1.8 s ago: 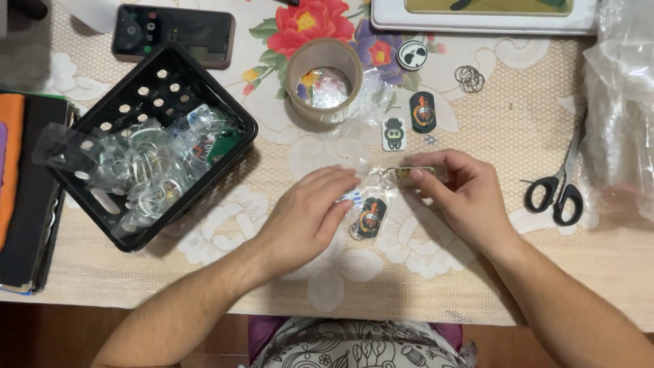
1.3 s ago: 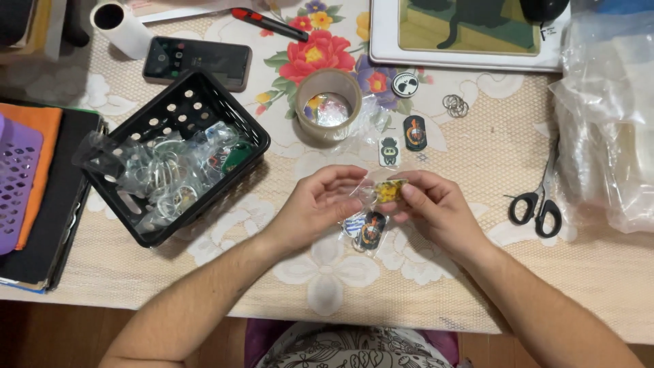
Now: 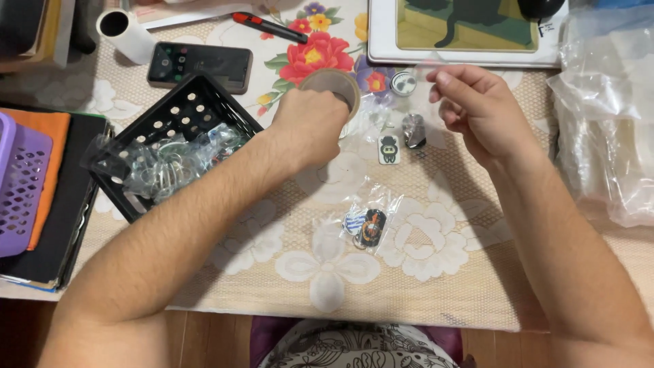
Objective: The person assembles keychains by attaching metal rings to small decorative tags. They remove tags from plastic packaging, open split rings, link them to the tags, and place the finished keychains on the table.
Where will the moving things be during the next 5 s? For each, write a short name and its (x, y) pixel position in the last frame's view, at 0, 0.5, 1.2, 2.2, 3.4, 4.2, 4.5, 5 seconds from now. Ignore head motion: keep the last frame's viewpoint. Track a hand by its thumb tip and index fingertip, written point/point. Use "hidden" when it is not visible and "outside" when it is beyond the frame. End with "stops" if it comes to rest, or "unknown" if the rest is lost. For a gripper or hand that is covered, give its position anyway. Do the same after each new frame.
small clear plastic bag: (414, 84) (349, 118) hidden hidden hidden hidden hidden hidden
left hand: (328, 139)/(330, 129) (297, 91)/(290, 104) (375, 143)/(385, 164) (384, 204)/(384, 194) (368, 189)/(381, 181) (365, 187)/(376, 185) (366, 189)/(373, 189) (371, 198)/(382, 191)
right hand: (435, 78)/(431, 81) (354, 95)/(354, 106) (368, 208)/(379, 172) (381, 189)/(381, 181) (381, 179)/(382, 168) (384, 185)/(386, 186) (391, 182)/(383, 184) (381, 183)/(381, 157)

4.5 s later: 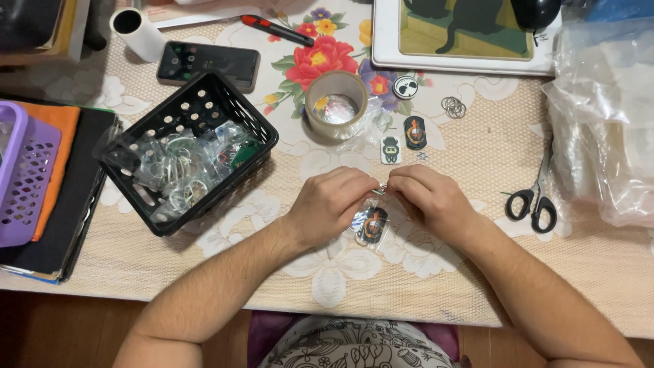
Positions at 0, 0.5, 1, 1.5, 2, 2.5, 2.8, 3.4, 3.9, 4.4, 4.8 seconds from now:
yellow and green Pokémon tag: (375, 192) (384, 194) (382, 196) (384, 195) (383, 193) (381, 195) (384, 196) (367, 173) (367, 161) (387, 149) (390, 147)
metal split ring: (381, 189) (390, 186) (390, 187) (394, 189) (388, 188) (385, 189) (388, 189) (455, 114) hidden hidden hidden
left hand: (371, 190)/(378, 189) (377, 197)/(388, 190) (375, 200)/(384, 186) (381, 196)/(387, 187) (382, 196)/(379, 189) (376, 196)/(378, 187) (382, 199)/(382, 188) (367, 177)/(370, 168) (359, 172)/(363, 153) (355, 164)/(356, 150) (355, 166)/(360, 156)
right hand: (395, 184)/(387, 185) (385, 184)/(386, 159) (391, 194)/(388, 188) (392, 190)/(396, 190) (389, 187)/(389, 187) (384, 189)/(384, 182) (380, 189)/(372, 189) (462, 109)/(458, 108) (379, 169)/(379, 144) (400, 155)/(392, 154) (397, 163)/(395, 160)

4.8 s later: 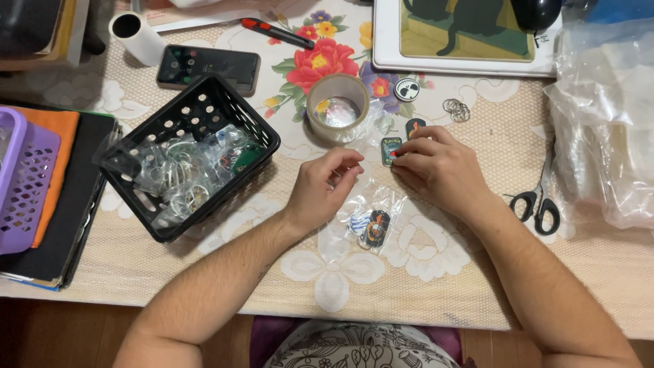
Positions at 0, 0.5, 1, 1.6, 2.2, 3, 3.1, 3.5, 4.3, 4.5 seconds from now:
black dog tag with orange emblem: (376, 228) (375, 226) (390, 207) (397, 226) (397, 226) (397, 226) (397, 226) (397, 226) (394, 213) (380, 199)
bagged blue and white striped keychain: (359, 223) (359, 219) (359, 214) (362, 215) (378, 188) (1, 167) outside outside hidden hidden
small clear plastic bag: (381, 216) (375, 208) (397, 201) (395, 225) (395, 225) (395, 225) (395, 225) (395, 225) (387, 209) (376, 200)
metal split ring: (365, 241) (364, 240) hidden hidden (385, 228) (385, 228) (385, 228) (385, 228) (375, 219) (366, 211)
left hand: (358, 170)/(363, 160) (373, 232)/(368, 193) (351, 233)/(349, 201) (361, 216)/(365, 227) (385, 195)/(383, 163) (7, 164)/outside (3, 148)/outside outside (386, 227)/(378, 191) (381, 226)/(378, 197)
right hand: (399, 166)/(397, 163) (384, 225)/(385, 182) (408, 210)/(404, 181) (372, 219)/(365, 192) (401, 188)/(401, 183) (406, 179)/(406, 175) (406, 179)/(405, 175) (406, 179)/(407, 174) (387, 201)/(393, 197) (383, 190)/(393, 189)

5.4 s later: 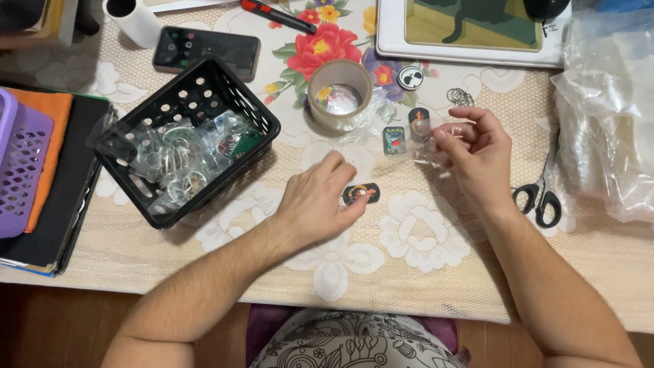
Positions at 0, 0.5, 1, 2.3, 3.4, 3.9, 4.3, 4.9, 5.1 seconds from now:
black dog tag with orange emblem: (361, 194) (359, 193) (359, 193) (365, 192) (354, 182) (353, 187) (362, 181) stops
roll of brown packing tape: (339, 94) (336, 88) (322, 73) (339, 96) stops
small clear plastic bag: (429, 145) (431, 113) (352, 105) hidden hidden hidden hidden hidden hidden
metal split ring: (348, 198) (337, 195) (337, 195) (349, 190) (377, 171) (370, 171) (375, 171) (375, 176) (374, 178)
left hand: (364, 194)/(352, 178) (342, 111)/(333, 114) (316, 89)/(312, 94) (349, 198)/(341, 190) (366, 185)/(374, 167) (372, 196)/(373, 179) (359, 181)/(376, 164) (361, 179)/(372, 176) (361, 177)/(370, 174)
right hand: (436, 134)/(451, 113) (434, 109)/(440, 88) (367, 102)/(361, 82) (357, 199)/(362, 184) (385, 176)/(378, 179) (374, 178)/(374, 166) (380, 172)/(384, 164) (378, 173)/(380, 174) (379, 175)/(382, 178)

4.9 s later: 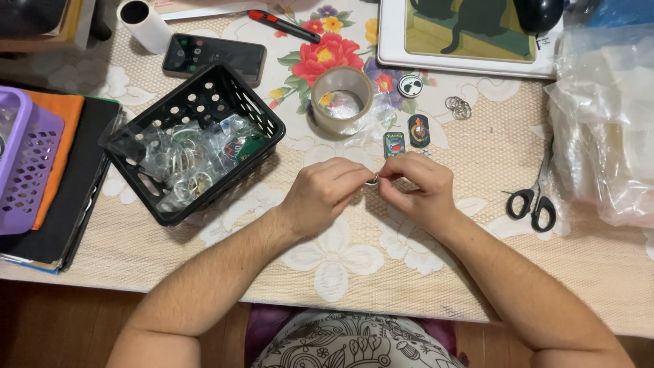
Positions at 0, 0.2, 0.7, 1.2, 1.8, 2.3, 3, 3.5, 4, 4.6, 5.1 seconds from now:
black dog tag with orange emblem: (371, 181) (368, 180) (365, 179) (369, 179) (375, 183) (373, 185) (372, 183) (356, 158) (374, 164) (420, 128) (420, 126)
metal split ring: (376, 177) (375, 179) (372, 178) (374, 176) (382, 174) (378, 179) (374, 177) (459, 113) hidden hidden hidden
left hand: (363, 179)/(374, 176) (363, 177)/(372, 174) (365, 178)/(370, 177) (367, 183)/(368, 177) (373, 191)/(377, 178) (369, 194)/(372, 180) (371, 188)/(370, 178) (351, 151)/(362, 148) (363, 170)/(365, 162) (363, 167)/(366, 167) (305, 158)/(321, 150)
right hand: (379, 174)/(382, 174) (380, 175)/(383, 179) (381, 178)/(380, 173) (380, 177)/(371, 168) (377, 177)/(363, 179) (378, 179)/(379, 175) (380, 179)/(374, 169) (468, 108)/(464, 106) (416, 139)/(415, 125) (425, 140)/(433, 146) (425, 144)/(422, 142)

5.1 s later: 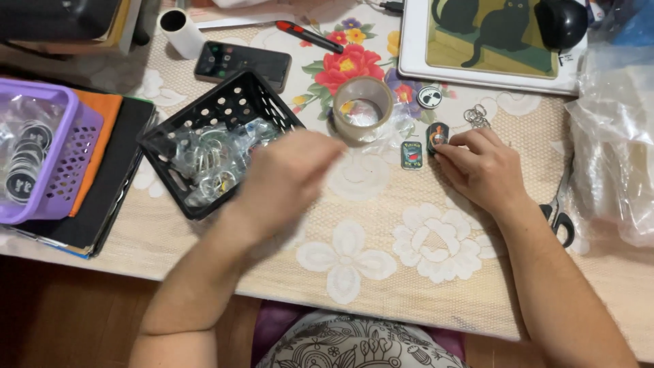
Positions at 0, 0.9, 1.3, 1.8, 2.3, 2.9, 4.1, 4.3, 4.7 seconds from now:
round red, yellow and black keychain: hidden hidden (394, 181) (388, 184) (383, 218) (381, 209) (381, 209) (381, 209) (381, 224)
small clear plastic bag: hidden (184, 108) (383, 169) (415, 172) (447, 146) (442, 143) (391, 108) (394, 115) hidden
left hand: (325, 162)/(340, 155) (175, 107)/(172, 110) (358, 152)/(357, 147) (394, 205)/(393, 175) (395, 220)/(392, 218) (366, 134)/(362, 127) (361, 133)/(355, 129) (363, 138)/(358, 134) (387, 238)/(388, 223)
right hand: (441, 154)/(439, 152) (440, 150)/(439, 147) (434, 176)/(401, 157) (422, 170)/(426, 151) (480, 129)/(481, 120) (468, 142)/(459, 123) (375, 85)/(377, 81) (384, 81)/(381, 78) (393, 229)/(400, 218)

